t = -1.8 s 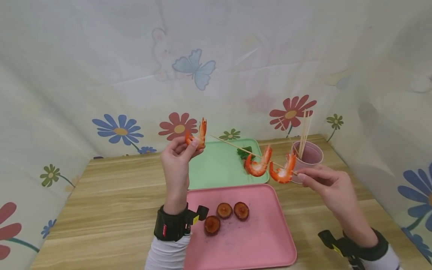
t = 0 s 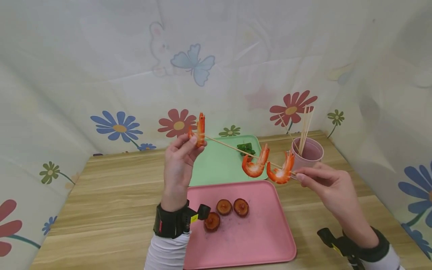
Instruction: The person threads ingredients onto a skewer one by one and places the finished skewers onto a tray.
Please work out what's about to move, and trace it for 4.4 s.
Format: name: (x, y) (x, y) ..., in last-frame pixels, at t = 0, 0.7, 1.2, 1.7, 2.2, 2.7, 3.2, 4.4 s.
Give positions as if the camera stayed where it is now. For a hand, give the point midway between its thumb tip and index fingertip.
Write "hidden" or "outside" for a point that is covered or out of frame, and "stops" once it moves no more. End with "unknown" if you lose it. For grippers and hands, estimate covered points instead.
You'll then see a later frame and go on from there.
orange shrimp: (201, 134) (208, 141) (228, 151) (233, 154) (233, 157) (229, 156) (231, 146) (227, 152)
bamboo skewer with shrimp: (253, 156) (253, 157) (247, 160) (245, 159) (244, 165) (239, 168) (236, 159) (229, 164)
left hand: (198, 136) (206, 140) (226, 149) (231, 153) (231, 155) (226, 153) (196, 153) (171, 160)
right hand: (298, 173) (297, 174) (288, 178) (284, 181) (278, 191) (266, 195) (247, 179) (237, 179)

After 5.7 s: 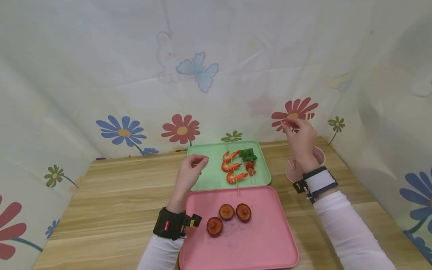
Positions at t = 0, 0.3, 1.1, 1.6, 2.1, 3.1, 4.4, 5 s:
bamboo skewer: hidden hidden hidden hidden (281, 143) (260, 157) (236, 156) (238, 155)
left hand: (211, 158) (219, 156) (225, 156) (232, 152) (246, 152) (261, 163) (236, 146) (238, 148)
right hand: (285, 123) (283, 121) (282, 119) (288, 102) (290, 117) (274, 142) (269, 183) (275, 177)

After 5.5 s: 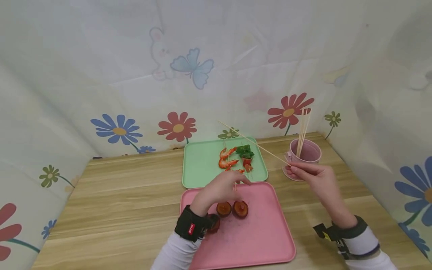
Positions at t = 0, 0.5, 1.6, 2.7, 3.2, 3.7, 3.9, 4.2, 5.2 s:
bamboo skewer: (257, 145) (275, 144) (275, 143) (251, 150) stops
brown mushroom: (240, 208) (241, 208) (243, 196) (196, 139) stops
left hand: (249, 189) (244, 203) (246, 196) (203, 139) stops
right hand: (291, 166) (308, 163) (311, 162) (299, 161) (298, 162) (298, 161) (297, 161) (298, 162) (300, 164)

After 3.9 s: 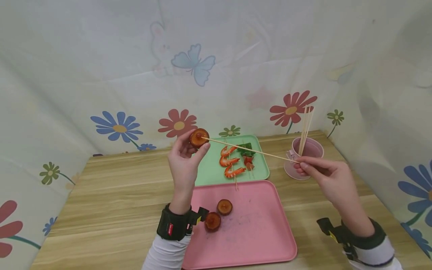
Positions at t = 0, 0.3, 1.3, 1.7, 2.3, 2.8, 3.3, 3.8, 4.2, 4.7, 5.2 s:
bamboo skewer: (250, 150) (250, 150) (251, 151) (252, 151) (251, 152) (247, 153) (242, 155) (238, 153) (235, 156) (227, 151) (224, 147)
brown mushroom: (199, 138) (198, 137) (199, 138) (201, 138) (203, 138) (202, 139) (198, 142) (212, 145) (225, 152) (242, 162) (252, 169)
left hand: (205, 137) (204, 136) (205, 137) (207, 137) (206, 137) (206, 137) (203, 139) (218, 142) unknown
right hand: (299, 161) (300, 162) (303, 163) (302, 164) (296, 165) (294, 168) (289, 171) (287, 172) (280, 174) (271, 176) (269, 175)

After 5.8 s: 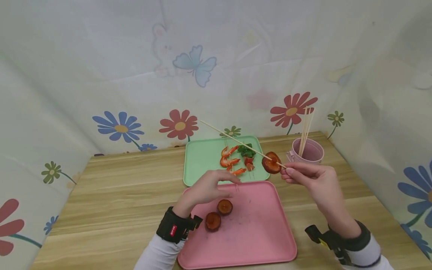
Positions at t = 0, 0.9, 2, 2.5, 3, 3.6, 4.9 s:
bamboo skewer: (244, 144) (271, 141) (267, 137) (251, 130) (247, 139) (246, 150) (239, 153)
brown mushroom: (271, 163) (295, 159) (293, 155) (279, 148) (278, 152) (280, 160) (272, 166)
brown mushroom: (225, 207) (224, 207) (227, 187) (214, 151) (200, 135) (193, 137) (196, 139)
left hand: (241, 186) (227, 203) (231, 186) (220, 150) (207, 135) (200, 135) (203, 136)
right hand: (287, 167) (308, 162) (305, 160) (295, 151) (294, 154) (296, 160) (286, 166)

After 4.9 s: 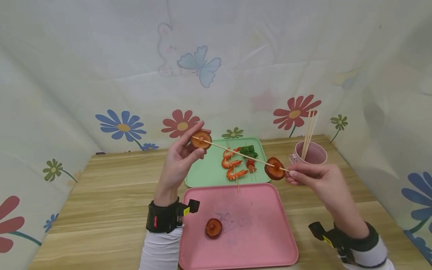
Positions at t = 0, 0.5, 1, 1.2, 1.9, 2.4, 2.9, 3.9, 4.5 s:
bamboo skewer: (242, 154) (236, 155) (230, 158) (232, 158) (228, 156) (229, 156) (240, 148) (273, 137) (274, 137)
brown mushroom: (275, 169) (267, 171) (260, 178) (262, 177) (257, 178) (257, 179) (265, 169) (292, 157) (294, 157)
brown mushroom: (201, 140) (200, 141) (212, 149) (214, 150) (235, 163) (236, 163) (246, 154) (276, 142) (277, 141)
left hand: (207, 137) (208, 139) (216, 147) (220, 148) (243, 162) (244, 161) (235, 175) (218, 230) (219, 221)
right hand: (289, 169) (282, 173) (278, 179) (278, 180) (272, 183) (272, 185) (279, 176) (303, 165) (303, 164)

